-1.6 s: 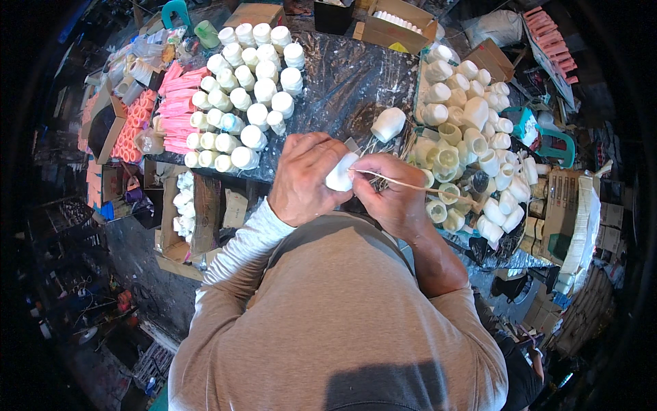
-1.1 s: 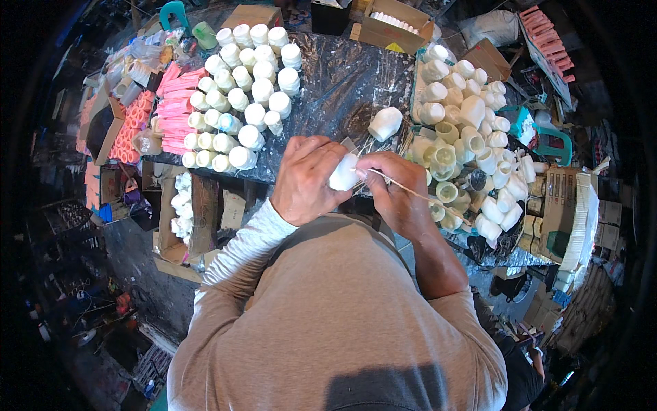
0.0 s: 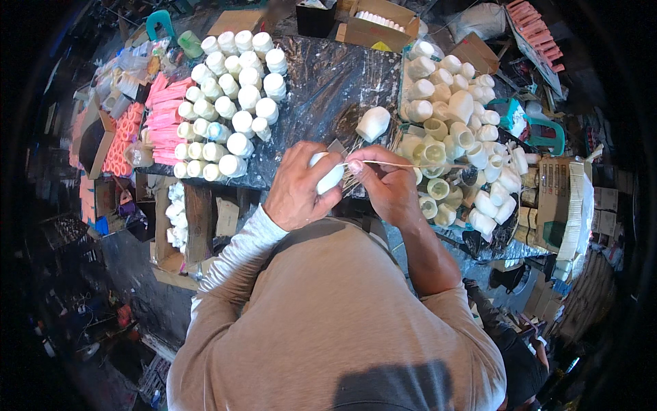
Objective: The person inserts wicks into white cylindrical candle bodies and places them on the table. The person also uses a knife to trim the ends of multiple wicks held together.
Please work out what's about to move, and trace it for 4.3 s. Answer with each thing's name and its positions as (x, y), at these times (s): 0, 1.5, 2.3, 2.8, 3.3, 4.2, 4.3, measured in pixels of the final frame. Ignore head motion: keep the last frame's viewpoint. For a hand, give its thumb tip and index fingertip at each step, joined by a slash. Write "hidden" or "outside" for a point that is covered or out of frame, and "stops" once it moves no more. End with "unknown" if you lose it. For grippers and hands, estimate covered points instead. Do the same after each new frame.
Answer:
white cylindrical candle mold: (327, 173) (311, 195) (301, 201) (306, 204) (304, 195) (315, 206) (315, 204)
thin waxed wick: (388, 163) (371, 162) (377, 150) (331, 186) (327, 192) (326, 203) (325, 199)
left hand: (333, 188)/(339, 157) (315, 182)/(317, 176) (311, 207)/(307, 173) (316, 216)/(313, 193) (310, 198)/(305, 179) (324, 210)/(318, 185) (324, 209)/(319, 183)
right hand: (352, 165)/(348, 163) (427, 142)/(423, 143) (379, 135)/(371, 128) (345, 193)/(340, 183) (345, 201)/(341, 190) (338, 212)/(339, 206) (336, 212)/(336, 204)

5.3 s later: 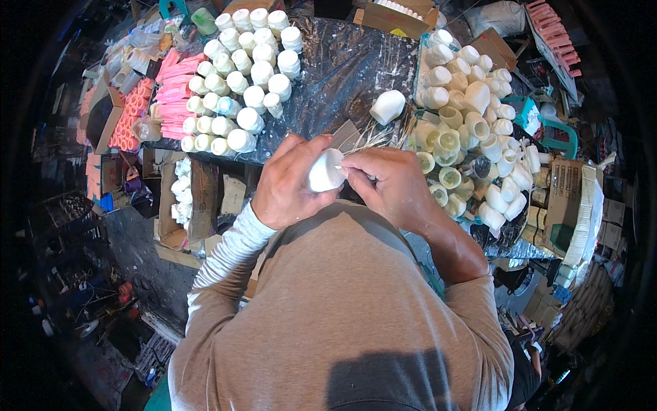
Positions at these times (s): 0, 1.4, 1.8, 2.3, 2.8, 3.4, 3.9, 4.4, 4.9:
white cylindrical candle mold: (325, 172) (327, 166) (326, 164) (298, 103) (331, 109) (339, 124) (321, 138) (338, 129) (323, 32)
thin waxed wick: (341, 167) hidden hidden hidden hidden (320, 82) (354, 167) hidden hidden
left hand: (332, 184)/(329, 138) (335, 176)/(330, 131) (334, 172)/(330, 131) (274, 92)/(296, 87) (296, 83)/(318, 79) (319, 102)/(321, 87) (305, 122)/(311, 119) (320, 122)/(329, 123) (325, 72)/(321, 74)
right hand: (350, 173)/(348, 166) (351, 170)/(349, 163) (348, 165)/(347, 158) (359, 125)/(361, 108) (328, 106)/(329, 90) (366, 167)/(368, 165) (357, 174)/(362, 169) (329, 147)/(346, 116) (319, 47)/(328, 35)

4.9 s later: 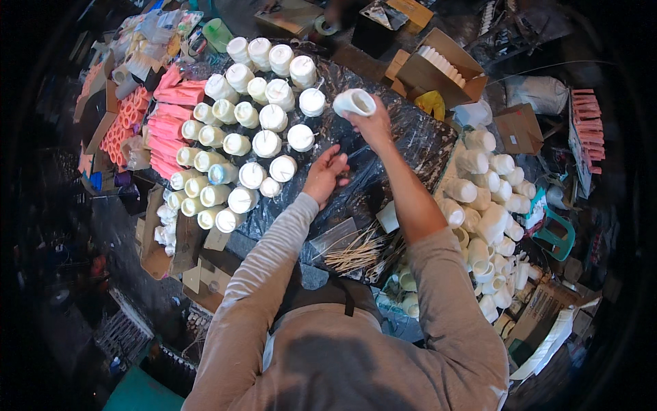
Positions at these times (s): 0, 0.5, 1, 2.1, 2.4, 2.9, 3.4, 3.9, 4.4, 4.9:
white cylindrical candle mold: (389, 217) (389, 217) (390, 218) (298, 234) (299, 260) (281, 338) (274, 340) (272, 340) (278, 337) (284, 333)
thin waxed wick: hidden hidden hidden hidden (395, 239) (369, 335) (358, 331) (347, 310) (350, 304) (347, 315)
left hand: (341, 157)/(337, 149) (326, 237)/(320, 221) (325, 251)/(322, 233) (311, 236)/(297, 210) (312, 253)/(308, 237) (301, 304)/(300, 298) (294, 306)/(293, 296) (298, 304)/(291, 291) (301, 300)/(295, 284) (306, 296)/(300, 279)
right hand: (344, 117)/(359, 101) (341, 123)/(366, 99) (383, 221)/(406, 192) (365, 226)/(365, 221) (376, 249)/(378, 246) (317, 326)/(320, 324) (304, 322)/(306, 319) (295, 309)/(296, 304) (304, 308)/(302, 300) (310, 313)/(309, 302)

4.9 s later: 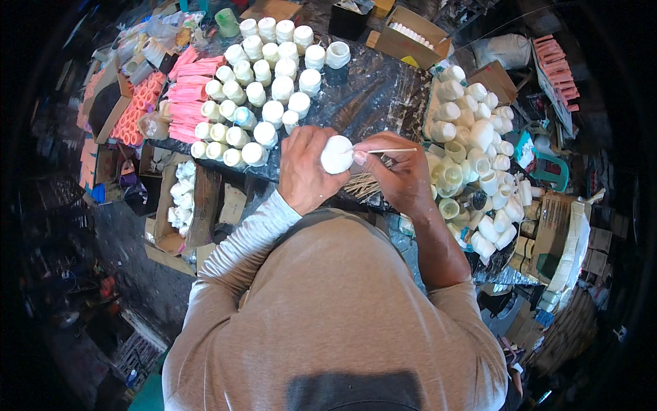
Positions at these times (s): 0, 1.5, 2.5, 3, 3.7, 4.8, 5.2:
white cylindrical candle mold: (337, 155) (357, 129) (354, 82) (357, 74) (337, 76) stops
thin waxed wick: (384, 151) (337, 104) hidden hidden hidden hidden hidden
left hand: (342, 164)/(337, 137) (348, 125)/(341, 105) (336, 92)/(342, 89) (340, 87)/(340, 85) (344, 94)/(322, 88) (345, 151)/(341, 140) (362, 179)/(366, 170)
right hand: (353, 158)/(349, 150) (393, 174)/(385, 167) (350, 102)/(357, 76) (355, 95)/(355, 71) (347, 91)/(345, 72) (377, 163)/(374, 160) (386, 168)/(383, 165)

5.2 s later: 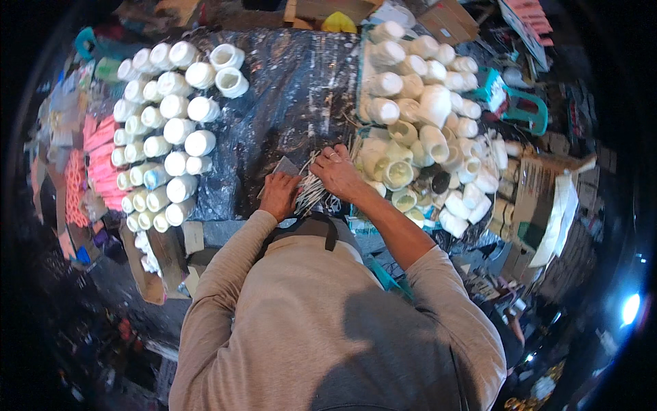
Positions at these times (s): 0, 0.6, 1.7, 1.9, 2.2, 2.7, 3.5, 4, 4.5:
white cylindrical candle mold: hidden hidden (285, 219) (269, 235) (261, 257) (253, 255) (250, 255) (250, 245) (226, 200)
thin waxed wick: hidden hidden (364, 235) (371, 259) (344, 278) (319, 296) (298, 282) (300, 260) (255, 236)
left hand: (298, 191)/(298, 179) (305, 189)/(311, 187) (296, 234)/(293, 210) (277, 247)/(271, 229) (277, 270)/(257, 253) (259, 266)/(245, 255) (257, 265)/(236, 255) (256, 257)/(235, 243) (191, 192)/(210, 182)
right hand: (320, 175)/(316, 171) (389, 208)/(388, 203) (383, 220)/(367, 218) (330, 260)/(323, 253) (291, 274)/(283, 273) (281, 283)/(270, 286) (259, 274)/(255, 269) (262, 268)/(260, 261) (272, 243)/(274, 228)

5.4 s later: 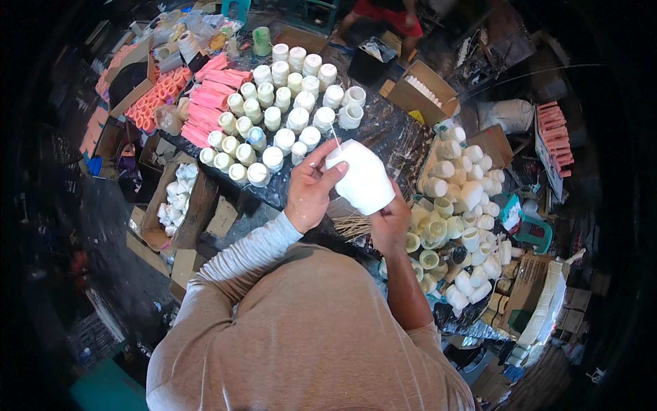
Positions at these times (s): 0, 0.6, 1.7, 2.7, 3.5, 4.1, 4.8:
white cylindrical candle mold: (360, 178) (357, 188) (339, 136) (344, 133) stops
white cylindrical candle mold: (470, 196) (470, 196) (470, 196) (470, 196) (478, 192) (304, 209) (317, 212)
thin waxed wick: (336, 139) (373, 219) (334, 137) hidden hidden hidden hidden
left hand: (344, 168)/(342, 144) (341, 180)/(343, 175) (336, 162)/(324, 145) (331, 163)/(319, 154) (352, 208)/(354, 195) (319, 206)/(312, 192) (321, 225)/(324, 197)
right hand: (362, 199)/(367, 185) (371, 224)/(373, 216) (345, 158)/(346, 134) (355, 170)/(361, 157) (473, 191)/(485, 196) (349, 219)/(352, 219) (394, 199)/(394, 194)

